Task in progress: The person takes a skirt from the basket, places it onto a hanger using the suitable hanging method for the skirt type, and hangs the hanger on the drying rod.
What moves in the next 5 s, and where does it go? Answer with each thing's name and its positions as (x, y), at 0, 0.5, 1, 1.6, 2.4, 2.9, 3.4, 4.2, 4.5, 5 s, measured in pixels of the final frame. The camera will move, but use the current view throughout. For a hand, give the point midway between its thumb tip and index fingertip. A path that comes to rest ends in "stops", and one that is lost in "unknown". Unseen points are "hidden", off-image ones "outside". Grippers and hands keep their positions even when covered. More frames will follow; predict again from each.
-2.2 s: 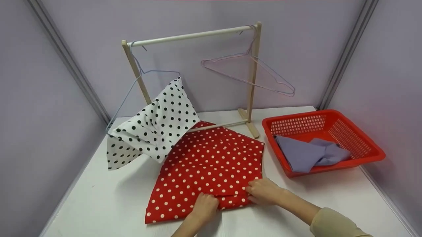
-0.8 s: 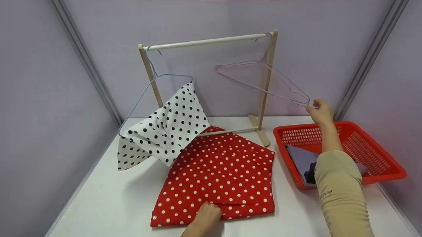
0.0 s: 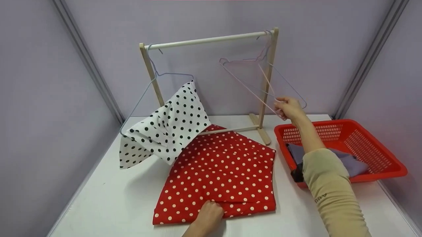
pink wire hanger: (256, 80) (255, 79) (256, 101) (268, 155) (274, 182) (270, 178) (272, 176) (284, 184) (290, 189) (277, 183)
left hand: (219, 216) (219, 215) (221, 215) (220, 215) (225, 215) (247, 210) (256, 204) (250, 201) (245, 190) (244, 193)
right hand: (275, 100) (269, 97) (268, 122) (266, 161) (271, 172) (272, 160) (275, 154) (280, 158) (285, 162) (279, 159)

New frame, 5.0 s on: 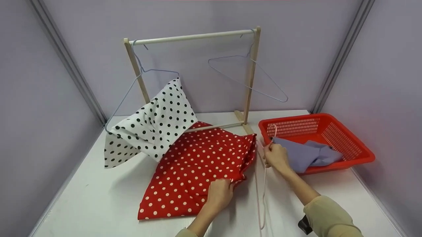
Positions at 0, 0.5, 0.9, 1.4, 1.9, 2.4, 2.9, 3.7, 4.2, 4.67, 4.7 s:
red polka-dot skirt: (200, 169) (201, 170) (203, 170) (205, 171) (206, 172) (205, 172) (205, 172) (205, 173) (204, 172) (208, 173) (208, 173)
pink wire hanger: (262, 174) (259, 175) (255, 178) (242, 178) (237, 175) (235, 174) (232, 172) (227, 168) (225, 169) stops
left hand: (232, 185) (235, 192) (234, 198) (225, 199) (223, 202) (221, 205) (232, 189) (229, 186) (226, 185) stops
right hand: (264, 151) (261, 152) (253, 154) (244, 156) (240, 153) (236, 152) (233, 152) (247, 171) (255, 170) unknown

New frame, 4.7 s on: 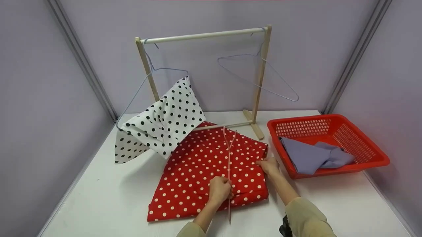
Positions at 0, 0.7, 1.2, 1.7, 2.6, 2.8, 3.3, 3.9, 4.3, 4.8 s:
red polka-dot skirt: (216, 172) (221, 174) (219, 172) (217, 172) (219, 168) (222, 165) (225, 157) (220, 137) (212, 129) (196, 119)
pink wire hanger: (229, 167) (213, 164) (214, 162) (222, 160) (224, 148) (229, 146) (223, 136) (212, 113) (201, 101) (185, 84)
left hand: (231, 183) (218, 179) (216, 176) (221, 173) (225, 163) (228, 162) (225, 154) (215, 131) (205, 116) (190, 96)

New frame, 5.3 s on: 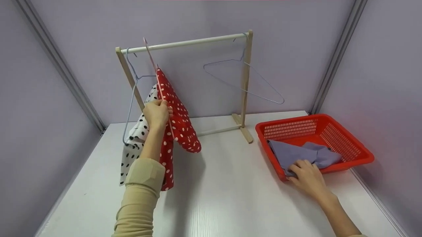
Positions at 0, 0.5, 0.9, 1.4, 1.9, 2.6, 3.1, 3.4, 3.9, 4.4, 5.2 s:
pink wire hanger: (160, 89) (163, 93) (163, 94) (162, 94) (162, 93) (169, 92) stops
lavender skirt: (301, 155) (301, 155) (301, 155) (301, 155) (301, 155) (301, 155) (301, 154) (301, 154) (299, 153) (291, 154) (269, 147)
left hand: (165, 101) (166, 104) (164, 106) (162, 114) (171, 111) (261, 168) (279, 170) (283, 172) (266, 161) (240, 148) (208, 127)
right hand: (288, 175) (289, 175) (289, 175) (289, 175) (289, 175) (290, 174) (293, 175) (294, 174) (301, 173) (306, 173) (307, 173)

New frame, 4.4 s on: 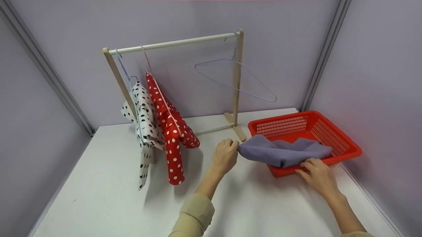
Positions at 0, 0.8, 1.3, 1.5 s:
lavender skirt: (284, 151) (262, 146) (249, 145) (248, 143)
red plastic basket: (304, 142) (300, 141) (293, 138) (293, 138)
left hand: (234, 148) (201, 128) (193, 122) (192, 120)

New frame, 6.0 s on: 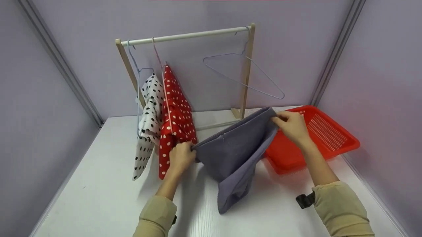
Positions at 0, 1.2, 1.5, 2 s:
lavender skirt: hidden (238, 169) (244, 160) (246, 157)

